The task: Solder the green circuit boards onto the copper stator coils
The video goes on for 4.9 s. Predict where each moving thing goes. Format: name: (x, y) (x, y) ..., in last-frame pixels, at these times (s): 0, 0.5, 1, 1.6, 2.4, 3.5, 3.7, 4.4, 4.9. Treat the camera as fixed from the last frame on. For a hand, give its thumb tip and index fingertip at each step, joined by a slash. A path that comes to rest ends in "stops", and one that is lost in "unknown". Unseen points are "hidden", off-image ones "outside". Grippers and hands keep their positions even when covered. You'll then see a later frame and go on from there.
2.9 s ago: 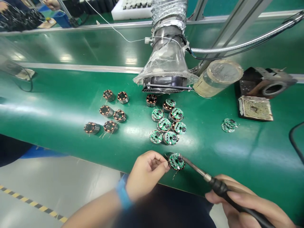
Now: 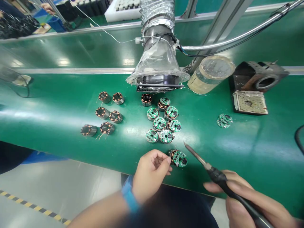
soldering iron: (219, 177) (207, 168) (205, 168) (224, 200) (227, 205) hidden hidden (215, 171) (197, 164)
copper stator coil: (175, 158) (180, 160) (180, 163) (180, 163) (181, 163) (181, 163) (181, 163) (182, 160) (178, 157)
round green circuit board: (180, 158) (184, 158) (184, 159) (184, 160) (184, 159) (184, 159) (184, 159) (191, 162) (180, 157)
left hand: (172, 157)/(170, 162) (176, 155)/(178, 149) (173, 162)/(183, 162) (173, 164)/(180, 163) (177, 165)/(175, 161) (179, 165)/(176, 161) (179, 166)/(175, 161) (179, 168)/(186, 161) (167, 166)/(176, 158)
right hand: (214, 189)/(212, 179) (188, 168)/(195, 165) (188, 169)/(193, 165) (236, 217)/(235, 210) outside/(239, 220) unknown

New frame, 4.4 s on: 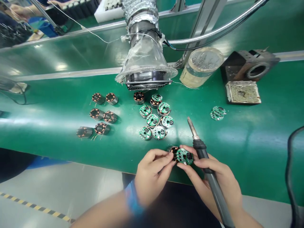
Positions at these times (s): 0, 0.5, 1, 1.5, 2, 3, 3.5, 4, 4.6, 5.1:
soldering iron: (205, 163) (189, 158) (229, 142) (233, 115) (190, 170) (205, 170) (199, 187) (205, 189) (194, 164) (192, 164)
copper stator coil: (176, 155) (171, 152) (167, 137) stops
round green circuit board: (184, 156) (173, 152) (167, 135) stops
copper stator coil: (110, 117) (110, 117) (118, 130) (169, 167) (166, 165) (169, 159) (169, 159) stops
round green circuit board: hidden hidden (223, 112) (217, 112) (170, 166) (170, 158) stops
left hand: (172, 162)/(178, 155) (160, 162)/(168, 153) (120, 135)/(120, 135) (152, 166)/(156, 162) (163, 166)/(158, 161) (161, 159)/(163, 160) (161, 157)/(162, 161) (162, 158)/(161, 161) (170, 173)/(167, 169) (174, 169)/(174, 168)
right hand: (182, 164)/(192, 164) (174, 160)/(177, 157) (206, 137)/(209, 128) (222, 116)/(219, 115) (176, 175)/(176, 176) (202, 185)/(201, 173) (209, 204)/(203, 192) (222, 210)/(214, 197) (176, 167)/(181, 165) (177, 167)/(181, 165)

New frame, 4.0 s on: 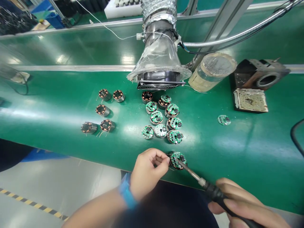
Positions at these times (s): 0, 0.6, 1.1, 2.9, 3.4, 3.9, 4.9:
soldering iron: (215, 193) (203, 168) (201, 168) hidden (213, 175) (207, 170) hidden
copper stator coil: (175, 161) (175, 160) (176, 159) (175, 160) (175, 160) (180, 163) (182, 163)
round green circuit board: (179, 160) (180, 160) (181, 159) (180, 161) (180, 161) (184, 161) (185, 161)
left hand: (169, 159)/(168, 162) (178, 175)/(174, 171) (182, 172)/(182, 171) (167, 165)/(173, 169) (168, 165)/(174, 170) (175, 156)/(178, 154) (174, 161)/(177, 161)
right hand: (232, 216)/(226, 202) (183, 170)/(190, 167) (184, 169)/(190, 168) unknown

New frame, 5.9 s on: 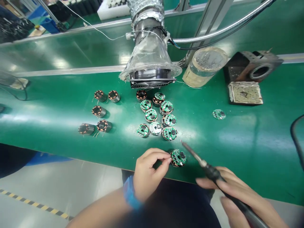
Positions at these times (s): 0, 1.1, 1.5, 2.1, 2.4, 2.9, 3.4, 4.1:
soldering iron: hidden (195, 161) (192, 152) (237, 122) (244, 160) (217, 168) (204, 166) (203, 166)
copper stator coil: (176, 159) (177, 154) (168, 142) stops
round green circuit board: (179, 157) (179, 154) (169, 140) stops
copper stator coil: (142, 95) (142, 95) (141, 94) (135, 153) (167, 166) (179, 164) (178, 163) (178, 160)
round green circuit board: (219, 114) (219, 114) (219, 114) (218, 118) (205, 151) (188, 162) (182, 165) (181, 162)
left hand: (169, 159)/(172, 158) (169, 167)/(176, 150) (132, 106)/(139, 97) (139, 163)/(133, 151) (158, 171)/(157, 159) (167, 176)/(173, 167) (166, 166)/(171, 164) (168, 161)/(171, 165)

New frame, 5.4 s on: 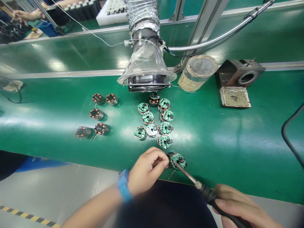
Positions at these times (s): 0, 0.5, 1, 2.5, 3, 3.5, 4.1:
soldering iron: hidden hidden (209, 170) hidden hidden (215, 182) (199, 164)
left hand: (166, 161)/(169, 166) (165, 160)/(169, 165) (165, 159)/(170, 164) (168, 164)/(169, 167) (165, 165)/(170, 168) (165, 166)/(170, 169) (171, 154)/(175, 151)

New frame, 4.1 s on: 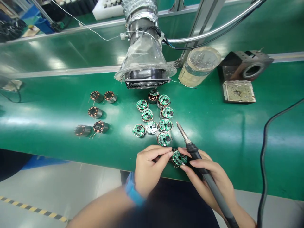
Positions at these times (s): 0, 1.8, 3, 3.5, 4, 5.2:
soldering iron: (199, 161) (217, 171) (202, 165) outside (277, 79) (277, 79)
copper stator coil: (165, 127) (165, 127) (165, 127) (165, 127) (165, 127) (166, 133)
round green circuit board: (165, 124) (165, 124) (165, 124) (165, 124) (165, 124) (166, 130)
copper stator coil: (164, 140) (164, 140) (164, 140) (164, 140) (164, 140) (154, 139)
round green circuit board: (164, 139) (164, 139) (164, 139) (164, 139) (164, 139) (153, 137)
copper stator coil: (177, 159) (178, 158) (182, 157) (185, 158) (130, 139) (140, 136)
round green circuit board: (180, 158) (180, 156) (185, 156) (186, 156) (129, 137) (140, 134)
cluster of stators with green boards: (153, 115) (153, 115) (153, 115) (153, 115) (153, 115) (151, 123)
left hand: (170, 152)/(174, 149) (171, 158)/(175, 157) (171, 163)/(179, 151) (187, 165)/(189, 157) (137, 141)/(129, 121) (145, 149)/(144, 110)
right hand: (186, 165)/(191, 164) (215, 187)/(209, 178) (184, 165)/(186, 164) (281, 125)/(273, 119) (176, 144)/(184, 101) (164, 148)/(150, 110)

